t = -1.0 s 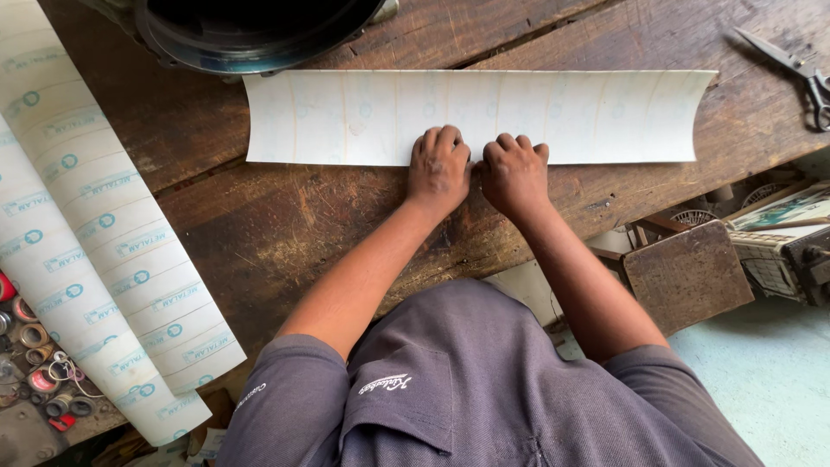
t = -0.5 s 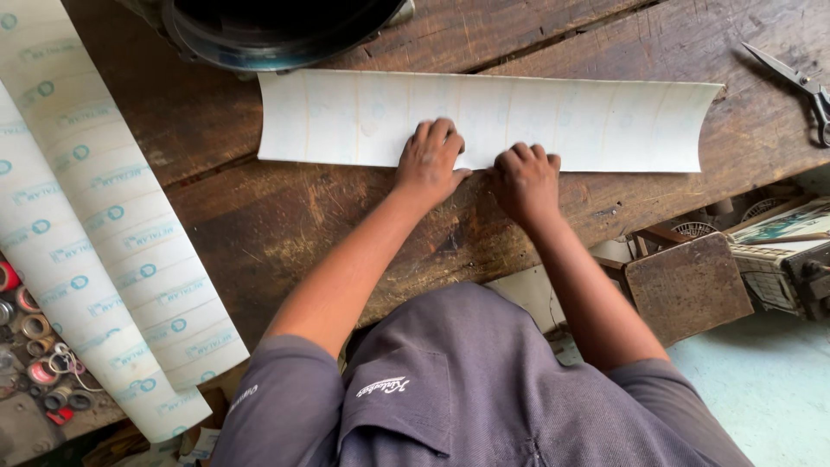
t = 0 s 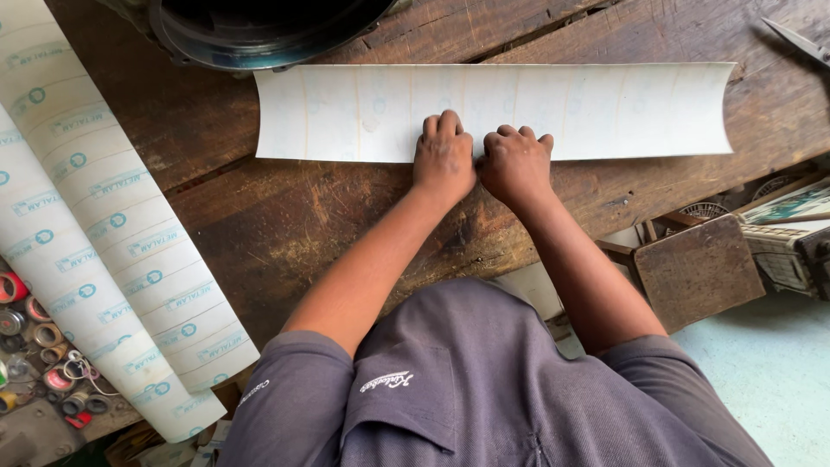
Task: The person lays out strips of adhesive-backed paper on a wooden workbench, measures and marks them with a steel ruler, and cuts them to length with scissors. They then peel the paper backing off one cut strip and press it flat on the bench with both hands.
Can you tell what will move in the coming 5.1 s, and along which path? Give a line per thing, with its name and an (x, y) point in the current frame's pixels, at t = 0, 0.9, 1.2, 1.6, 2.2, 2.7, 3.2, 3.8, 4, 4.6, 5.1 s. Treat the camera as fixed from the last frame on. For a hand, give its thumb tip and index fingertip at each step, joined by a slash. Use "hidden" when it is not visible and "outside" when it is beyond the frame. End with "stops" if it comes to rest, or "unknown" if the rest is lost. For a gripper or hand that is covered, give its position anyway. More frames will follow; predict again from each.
long white curled paper strip: (493, 113) (494, 113) (493, 112) (525, 120) (523, 123) (525, 121) (529, 123) (525, 119) (526, 120) (535, 119) (542, 121)
left hand: (461, 163)/(460, 157) (455, 164)/(447, 159) (442, 167)/(438, 149) (479, 177)/(473, 160) (469, 176)/(465, 167) (465, 176)/(452, 155) (448, 167)/(454, 168) (451, 170)/(447, 160) (445, 161)/(448, 162) (452, 175)/(439, 152) (452, 174)/(454, 169)
right hand: (489, 162)/(495, 159) (474, 162)/(484, 162) (476, 160)/(482, 158) (504, 174)/(515, 170) (488, 171)/(501, 167) (490, 172)/(500, 167) (486, 174)/(491, 170) (475, 172)/(484, 167) (473, 169)/(484, 167) (487, 167)/(495, 161) (477, 175)/(486, 172)

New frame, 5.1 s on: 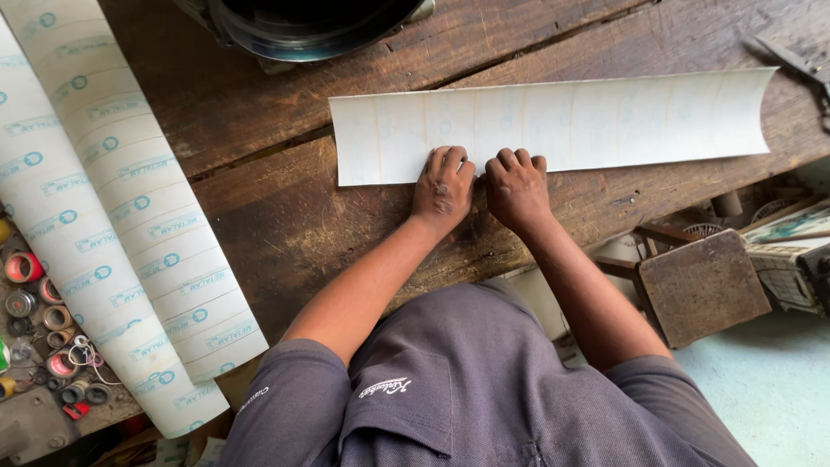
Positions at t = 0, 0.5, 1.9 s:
long white curled paper strip: (550, 127) (551, 129) (579, 125)

